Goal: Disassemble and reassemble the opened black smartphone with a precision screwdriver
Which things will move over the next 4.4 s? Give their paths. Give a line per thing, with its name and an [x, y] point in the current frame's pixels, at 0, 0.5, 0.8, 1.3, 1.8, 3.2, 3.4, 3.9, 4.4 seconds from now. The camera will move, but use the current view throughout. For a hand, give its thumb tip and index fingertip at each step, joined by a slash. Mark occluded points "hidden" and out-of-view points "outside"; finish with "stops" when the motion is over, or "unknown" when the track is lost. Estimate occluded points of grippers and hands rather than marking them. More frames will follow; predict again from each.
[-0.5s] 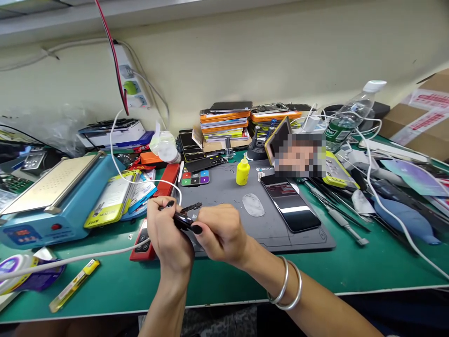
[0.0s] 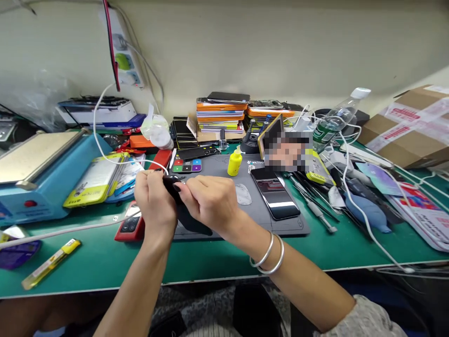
black smartphone: [185, 206] [183, 204] [180, 202] [177, 200] [179, 196] [193, 192] [193, 194] [192, 193] [185, 196]
right hand: [179, 186]/[190, 201] [196, 215]/[211, 234] [195, 212]/[213, 229] [188, 207]/[208, 219] [192, 201]/[210, 214] [198, 196]/[215, 219] [197, 195]/[214, 218] [197, 194]/[214, 214] [189, 192]/[207, 204]

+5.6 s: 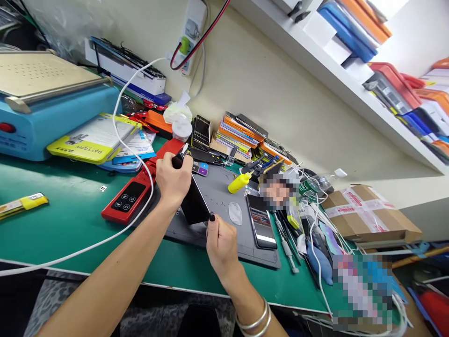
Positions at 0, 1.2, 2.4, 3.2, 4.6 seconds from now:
right hand: [214, 217]/[211, 238] [215, 203]/[214, 225] [215, 205]/[214, 226] [216, 204]/[214, 222] [219, 198]/[222, 223]

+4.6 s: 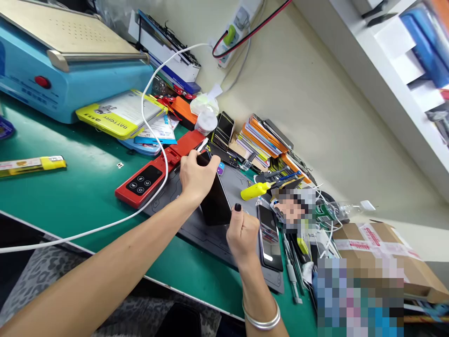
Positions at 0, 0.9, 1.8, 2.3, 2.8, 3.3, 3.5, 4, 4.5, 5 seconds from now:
black smartphone: [214, 195] [219, 199] [223, 220] [222, 221] [221, 220] [214, 216] [214, 216] [215, 212] [219, 214] [219, 216]
left hand: [214, 157]/[205, 162] [214, 156]/[208, 160] [217, 191]/[210, 182] [217, 192]/[210, 182] [214, 231]/[230, 224] [217, 255]/[233, 243] [220, 254]/[232, 243] [231, 242]/[238, 235] stops
right hand: [237, 204]/[235, 232] [243, 212]/[246, 237] [248, 227]/[251, 248] [249, 229]/[251, 246] [245, 230]/[244, 250] [242, 234]/[245, 251] [242, 235]/[245, 252] [247, 233]/[242, 249] [255, 204]/[261, 218] [238, 200]/[253, 205]

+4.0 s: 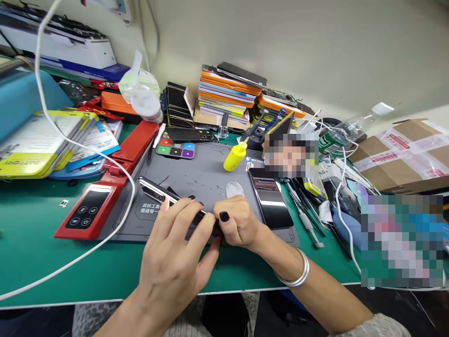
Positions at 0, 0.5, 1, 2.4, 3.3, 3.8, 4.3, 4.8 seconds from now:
black smartphone: [177, 206] [183, 206] [184, 208] [188, 212] [183, 208] stops
right hand: [218, 214]/[226, 229] [239, 170]/[252, 182] [223, 174]/[245, 170] [220, 229]/[205, 213] [224, 227]/[209, 230] stops

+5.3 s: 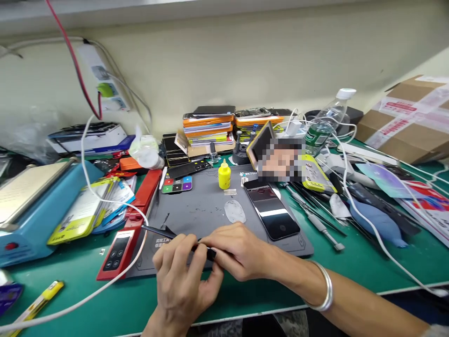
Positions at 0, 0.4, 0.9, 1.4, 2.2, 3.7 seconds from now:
black smartphone: [177, 240] [173, 238] [170, 243] [166, 243] [166, 248] [197, 228]
tinted glass screen protector: hidden hidden hidden hidden [168, 258] [139, 225]
left hand: [208, 250]/[207, 248] [200, 248]/[207, 246] [199, 249]/[205, 260] [197, 242]/[202, 257] [198, 245]/[208, 245] [129, 207]/[114, 189]
right hand: [211, 249]/[200, 250] [211, 244]/[200, 246] [210, 246]/[207, 248] [210, 236]/[206, 242] [209, 236]/[207, 241] [227, 216]/[238, 230]

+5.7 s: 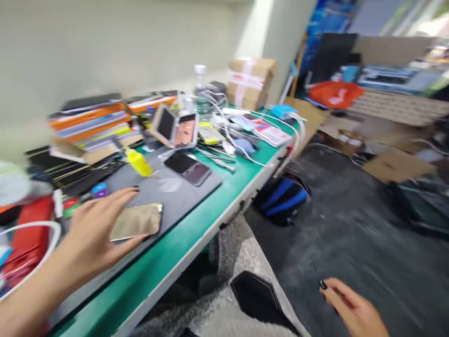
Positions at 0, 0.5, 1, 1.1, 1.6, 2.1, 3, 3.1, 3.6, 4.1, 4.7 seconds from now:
black smartphone: hidden [128, 217] [90, 215] [84, 224] [68, 221] [46, 225] [31, 242] [33, 239] [35, 228] [32, 232] [28, 234]
right hand: [318, 287]/[316, 293] [174, 232]/[179, 233] [112, 193]/[113, 206] [100, 192]/[98, 205] [12, 248]/[62, 211] [9, 236]/[56, 218] [63, 234]/[81, 225] [65, 229]/[84, 221] [66, 219]/[90, 215] [62, 212]/[89, 214] [74, 207]/[98, 216]

